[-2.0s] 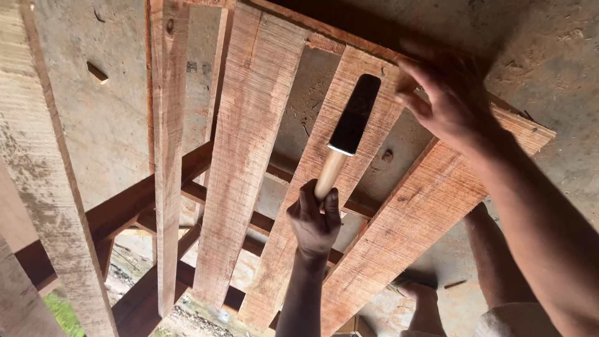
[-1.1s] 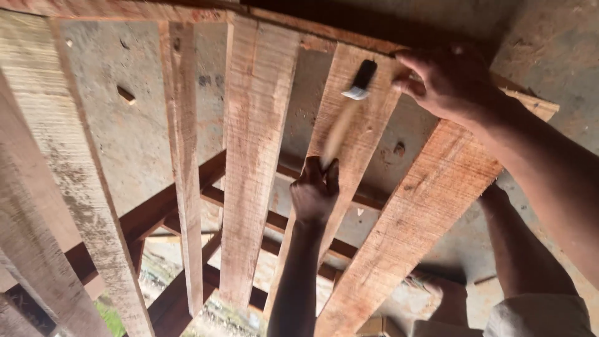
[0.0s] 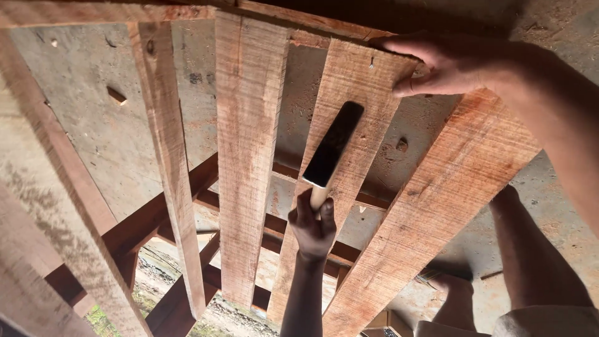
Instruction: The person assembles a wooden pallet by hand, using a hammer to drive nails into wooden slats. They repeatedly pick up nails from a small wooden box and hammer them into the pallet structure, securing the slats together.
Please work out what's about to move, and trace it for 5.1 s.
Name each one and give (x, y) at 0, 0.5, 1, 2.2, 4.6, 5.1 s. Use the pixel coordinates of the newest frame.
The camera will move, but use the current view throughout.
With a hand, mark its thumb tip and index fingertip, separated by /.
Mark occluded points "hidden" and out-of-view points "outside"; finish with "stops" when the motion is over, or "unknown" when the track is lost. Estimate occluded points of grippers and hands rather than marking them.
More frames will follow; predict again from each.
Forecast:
wooden-handled hammer: (325, 173) (353, 151) (362, 135) (400, 164) (449, 156) (479, 92)
left hand: (327, 201)/(319, 194) (366, 196)/(368, 205) (393, 173)/(396, 188) (439, 153)/(451, 162) (507, 136)/(531, 122) (548, 96)/(564, 95)
right hand: (392, 97)/(389, 45) (406, 73)/(392, 21) (398, 68)/(388, 22) (402, 52)/outside unknown

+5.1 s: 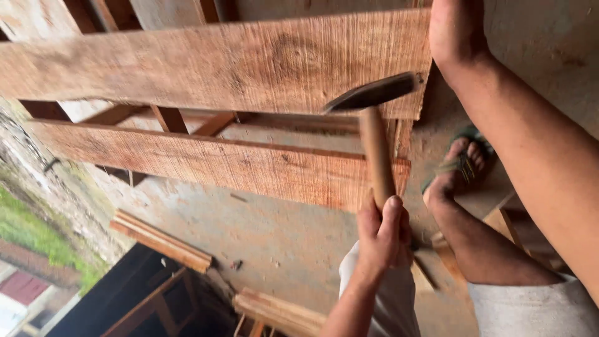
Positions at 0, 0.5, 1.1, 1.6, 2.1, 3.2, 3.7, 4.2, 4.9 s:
wooden-handled hammer: (376, 145) (350, 138) (383, 186) (358, 207) (316, 247) (368, 132) (360, 115) (334, 114) (341, 110)
left hand: (389, 196)/(391, 203) (368, 206)/(371, 211) (361, 231)/(347, 217) (357, 253)/(337, 222) (361, 207)/(343, 195) (352, 199)/(339, 189) (341, 168)/(329, 171) (330, 171)/(318, 174) (330, 168)/(318, 169)

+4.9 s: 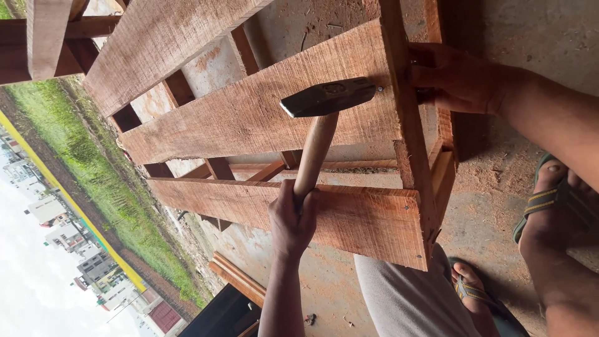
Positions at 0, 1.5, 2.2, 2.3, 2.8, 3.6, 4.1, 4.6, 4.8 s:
wooden-handled hammer: (319, 140) (247, 150) (241, 258) (242, 255) (281, 256) (295, 240) (296, 246) (294, 249) (285, 250)
left hand: (313, 189)/(305, 190) (272, 187)/(279, 192) (249, 262)/(256, 264) (248, 258)/(254, 260) (287, 277)/(295, 275) (306, 260)/(314, 260) (308, 261)/(313, 264) (306, 261)/(311, 266) (298, 261)/(303, 266)
right hand: (405, 78)/(386, 62) (420, 88)/(411, 74) (257, 151)/(259, 139) (274, 138)/(280, 126) (323, 126)/(325, 109) (293, 146)/(300, 141) (241, 143)/(241, 143) (316, 73)/(332, 66) (326, 71)/(340, 64)

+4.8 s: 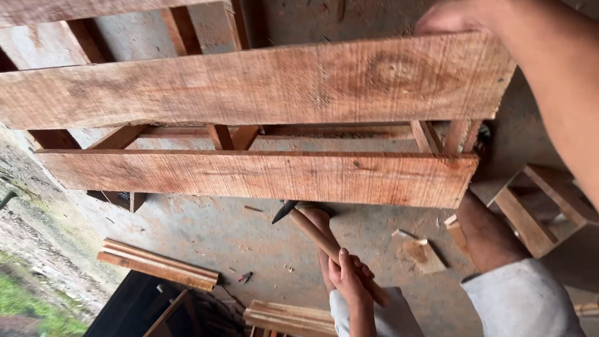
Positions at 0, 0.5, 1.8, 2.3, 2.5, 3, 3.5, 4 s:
wooden-handled hammer: (318, 240) (326, 246) (315, 198) (304, 201) (301, 197) (303, 196) (304, 195) (375, 208)
steel nail: hidden (429, 20) (572, 76) (562, 82) (560, 85) (561, 85) (556, 90) (551, 89)
left hand: (342, 250)/(347, 253) (352, 260)/(357, 263) (343, 225)/(342, 229) (334, 230)/(331, 233) (330, 226)/(328, 230) (331, 226)/(330, 230) (332, 227)/(330, 233) (383, 249)/(371, 237)
right hand: (434, 31)/(432, 24) (433, 26)/(433, 13) (580, 70)/(580, 72) (563, 81)/(567, 83) (562, 86)/(564, 83) (557, 79)/(561, 85) (553, 84)/(560, 89) (539, 83)/(548, 91)

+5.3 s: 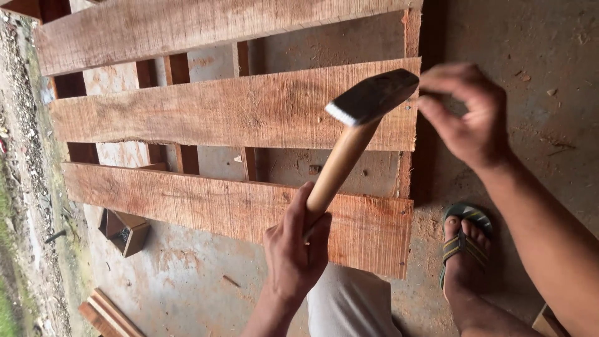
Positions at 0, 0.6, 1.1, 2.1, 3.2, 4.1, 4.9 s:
wooden-handled hammer: (349, 150) (366, 153) (368, 151) (295, 178) (220, 238) (345, 136) (362, 147)
left hand: (323, 214)/(306, 185) (329, 211)/(315, 181) (332, 209)/(323, 181) (305, 232)/(302, 223) (303, 235)/(298, 231) (318, 205)/(304, 200) (328, 203)/(314, 202)
right hand: (418, 97)/(429, 77) (423, 68)/(415, 61) (424, 63)/(417, 53) (416, 108)/(399, 72) (416, 87)/(399, 54) (403, 71)/(401, 53) (404, 69)/(401, 48)

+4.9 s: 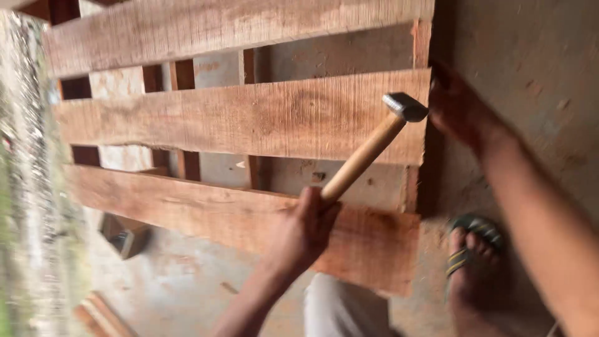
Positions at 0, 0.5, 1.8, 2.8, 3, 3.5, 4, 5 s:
wooden-handled hammer: (368, 153) (350, 136) (353, 160) (339, 158) (341, 158) (364, 163) (263, 166) (210, 156)
left hand: (333, 212)/(319, 210) (331, 210)/(323, 207) (327, 210)/(313, 208) (323, 211)/(312, 213) (325, 211)/(315, 211) (333, 219)/(319, 218) (281, 219)/(281, 223) (234, 203)/(242, 205)
right hand: (412, 69)/(410, 45) (408, 93)/(412, 63) (413, 102)/(403, 73) (415, 118)/(396, 106) (415, 117)/(398, 103) (415, 117)/(403, 107) (411, 129)/(396, 125) (389, 188)/(378, 173)

